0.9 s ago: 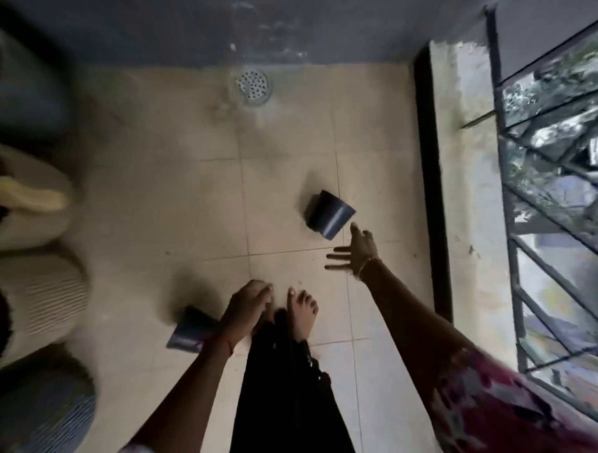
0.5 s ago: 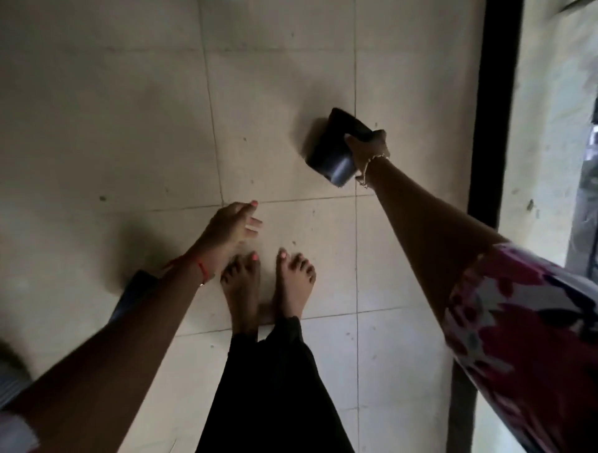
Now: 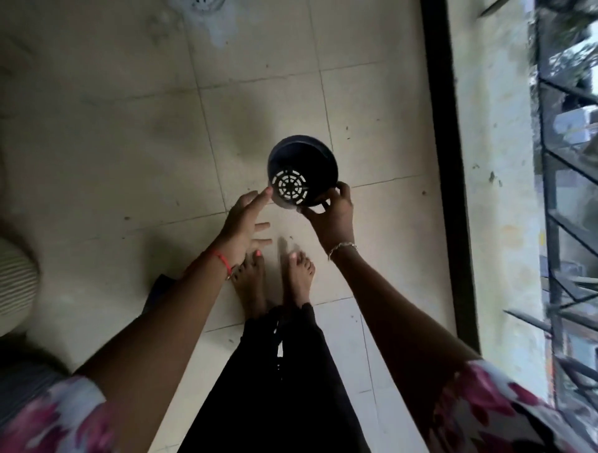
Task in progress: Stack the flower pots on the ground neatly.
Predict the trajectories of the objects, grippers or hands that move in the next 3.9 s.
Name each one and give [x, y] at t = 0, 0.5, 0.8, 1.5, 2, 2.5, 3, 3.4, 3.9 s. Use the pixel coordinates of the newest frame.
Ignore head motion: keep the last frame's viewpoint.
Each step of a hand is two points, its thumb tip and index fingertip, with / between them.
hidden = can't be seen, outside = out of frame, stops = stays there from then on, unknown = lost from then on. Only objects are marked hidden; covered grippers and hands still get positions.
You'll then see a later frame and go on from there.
small black plastic flower pot: [303, 172] [279, 298] [244, 414] outside outside outside stops
small black plastic flower pot: [161, 292] [161, 292] [161, 292] [161, 292] [161, 292] [161, 292] [161, 292] [179, 312] outside
left hand: [268, 189]/[260, 195] [279, 329]/[265, 302] [233, 452]/[219, 424] outside outside outside [125, 379]/[136, 365] [126, 344]/[152, 332] outside
right hand: [299, 211]/[311, 201] [296, 353]/[307, 313] [272, 423]/[273, 389] outside outside outside [170, 339]/[183, 309] [160, 318]/[174, 305] outside

